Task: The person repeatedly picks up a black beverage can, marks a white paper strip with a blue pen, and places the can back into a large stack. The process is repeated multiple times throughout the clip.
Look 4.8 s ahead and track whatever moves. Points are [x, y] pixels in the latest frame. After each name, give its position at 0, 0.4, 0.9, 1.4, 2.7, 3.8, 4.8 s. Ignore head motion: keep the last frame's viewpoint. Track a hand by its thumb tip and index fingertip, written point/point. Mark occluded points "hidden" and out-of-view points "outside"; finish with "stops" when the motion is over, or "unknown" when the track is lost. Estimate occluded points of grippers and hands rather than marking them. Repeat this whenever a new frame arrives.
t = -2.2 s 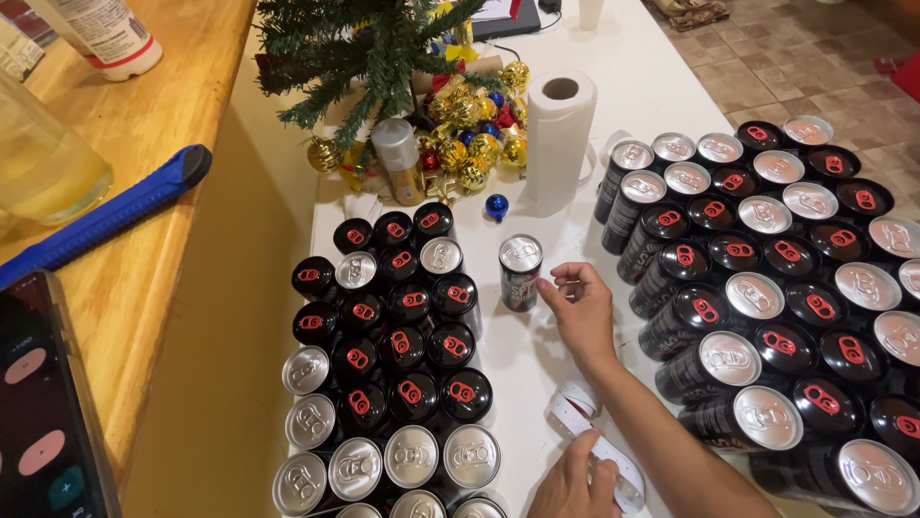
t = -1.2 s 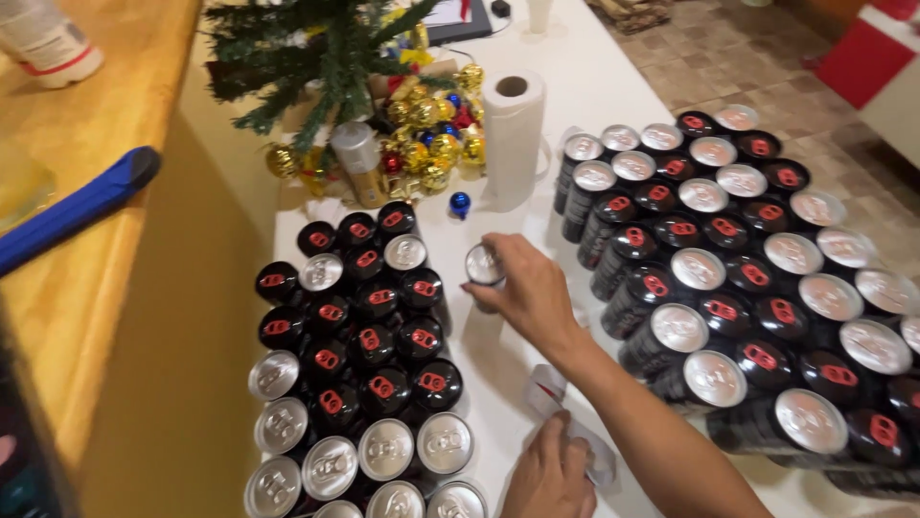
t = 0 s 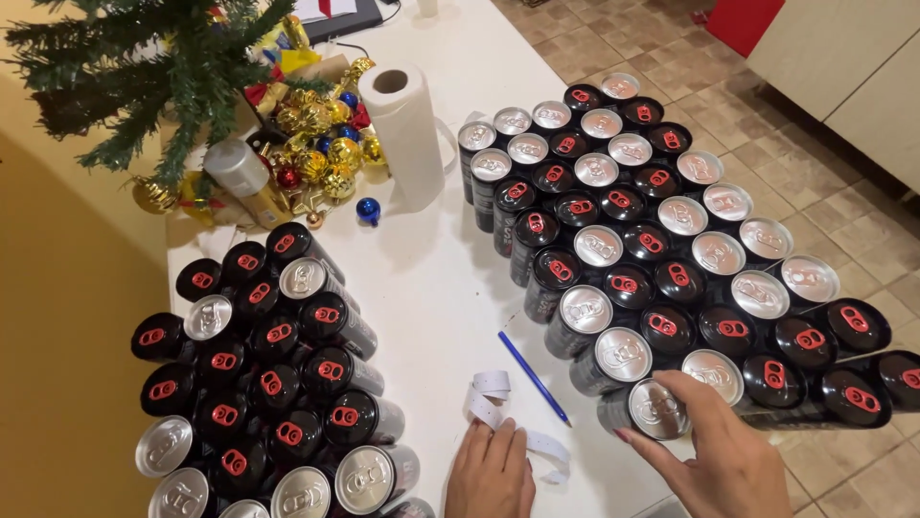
blue pen: [533, 377] [533, 377] [519, 368] [547, 467] [540, 441] [533, 438] [529, 436]
left hand: [525, 461]/[523, 432] [527, 458]/[509, 421] [506, 460]/[509, 439] [507, 460]/[504, 435] [497, 458]/[496, 439] stops
right hand: [624, 432]/[664, 376] [586, 470]/[587, 443] [547, 406]/[546, 388] [508, 439]/[515, 441] stops

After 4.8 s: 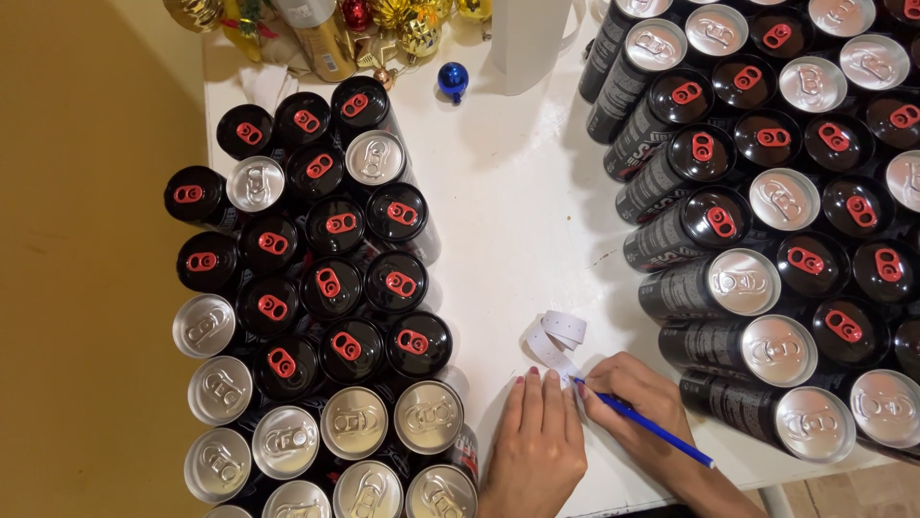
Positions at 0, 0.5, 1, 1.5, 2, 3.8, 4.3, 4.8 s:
black can with silver top: [431, 413] [431, 413] [431, 413] [431, 413] [431, 413] [470, 412] [500, 255] [498, 223]
blue pen: [643, 423] [645, 420] [655, 409] [596, 390] stops
curled white paper label strip: [555, 344] [555, 344] [558, 344] [568, 350] [583, 362] hidden [554, 355] [554, 355]
small white sticker label: hidden hidden hidden hidden hidden [435, 362] [471, 161] [478, 118]
left hand: [567, 414]/[568, 387] [567, 412]/[569, 390] [569, 416]/[570, 392] [594, 414]/[586, 394] [593, 419]/[593, 405] unknown
right hand: [582, 389]/[591, 397] [582, 386]/[595, 398] [603, 385]/[619, 395] [604, 390]/[601, 380] [608, 393]/[595, 369] [508, 438]/[449, 388] [500, 290]/[471, 178] [491, 249]/[485, 136]

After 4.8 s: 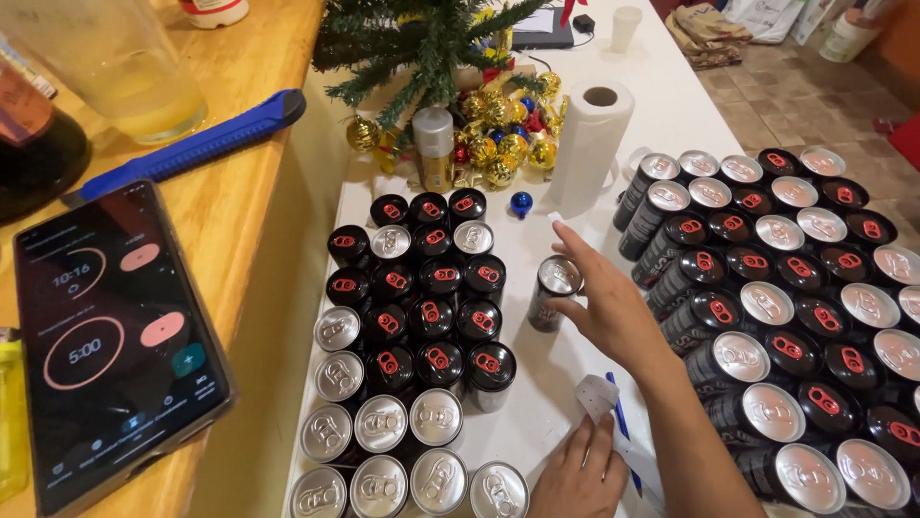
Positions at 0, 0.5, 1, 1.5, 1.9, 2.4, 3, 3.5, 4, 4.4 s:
small white sticker label: [553, 217] [584, 311] [572, 309] [566, 306] [564, 303] [565, 302] [575, 303] hidden hidden hidden
right hand: [549, 307]/[558, 227] [593, 313]/[591, 311] [572, 314]/[570, 312] [568, 311]/[572, 306] [563, 310]/[570, 305] [563, 310]/[570, 304] [567, 306]/[576, 295] [561, 308]/[575, 268] [567, 295]/[563, 271] [579, 286]/[567, 274]

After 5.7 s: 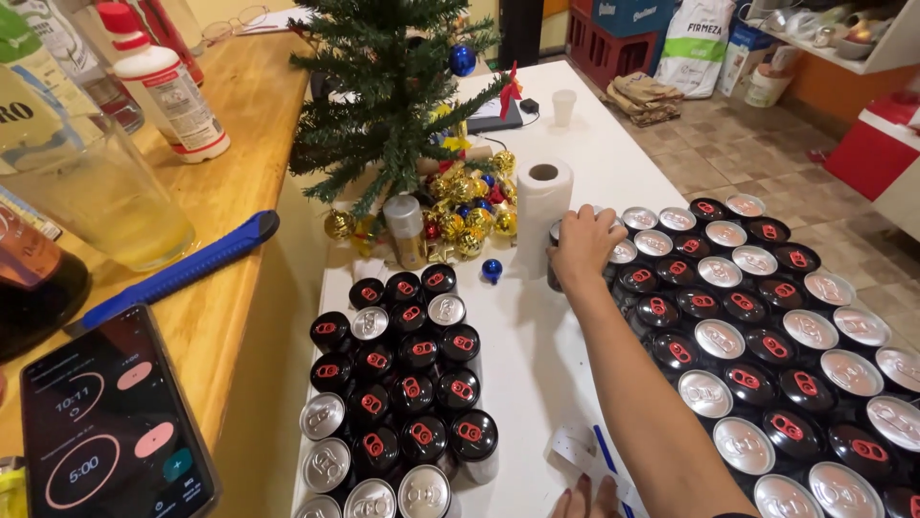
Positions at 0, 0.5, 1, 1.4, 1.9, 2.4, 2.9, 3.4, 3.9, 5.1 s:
blue pen: [607, 455] [607, 455] [607, 455] [625, 473] [623, 439] [619, 445] [616, 466] [631, 486] [648, 475] [643, 461]
right hand: [558, 253]/[569, 228] [556, 248]/[574, 224] [553, 350]/[573, 357] [601, 432]/[614, 437] [613, 431]/[630, 433] [602, 477]/[618, 489] [612, 508]/[625, 506] outside [669, 511]/[624, 491] [606, 493]/[613, 498]

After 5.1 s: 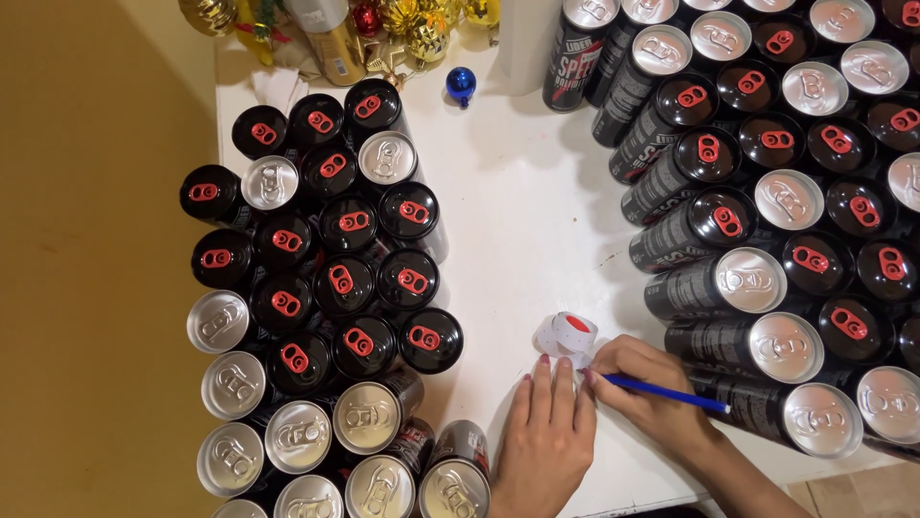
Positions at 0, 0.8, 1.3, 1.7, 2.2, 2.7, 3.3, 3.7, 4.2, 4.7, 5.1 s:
black can with silver top: [456, 481] [456, 481] [456, 481] [456, 481] [456, 481] [456, 481] [456, 481] [456, 481] [456, 481] [532, 349] [526, 179]
blue pen: [661, 391] [663, 392] [666, 393] [664, 394] [665, 394] [668, 394] [667, 394] [688, 395] [522, 480] [594, 434] [529, 185]
right hand: [590, 377]/[598, 381] [590, 378]/[597, 382] [590, 373]/[601, 380] [590, 374]/[600, 379] [594, 371]/[601, 377] [595, 370]/[604, 379] [600, 368]/[604, 378] [610, 365]/[619, 378] outside/[474, 413] [511, 386]/[548, 321] [495, 166]/[567, 157]

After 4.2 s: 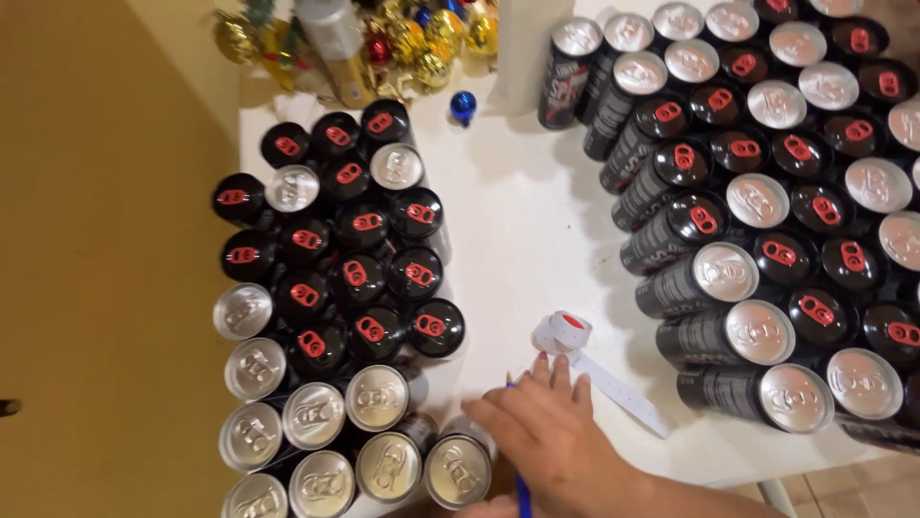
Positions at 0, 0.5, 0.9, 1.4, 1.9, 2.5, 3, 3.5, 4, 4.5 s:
black can with silver top: [459, 466] [528, 332] [522, 187] [510, 199] stops
blue pen: [519, 453] [582, 401] [524, 192] [522, 203] [562, 244] [604, 286] [606, 295] stops
left hand: [574, 418]/[583, 380] [577, 407]/[580, 377] [582, 405]/[582, 381] [580, 402]/[580, 382] [578, 409]/[583, 377] [550, 361]/[558, 339] [553, 357]/[523, 332] [555, 358]/[527, 329] [553, 357]/[535, 333] [557, 360]/[540, 331]
right hand: outside/[475, 399] [508, 364]/[541, 304] [493, 175]/[557, 167] [477, 194]/[557, 184] [534, 191]/[550, 180] [607, 320]/[603, 297] [571, 360]/[565, 340] [573, 356]/[563, 336] [568, 355]/[568, 346] [572, 352]/[575, 341]

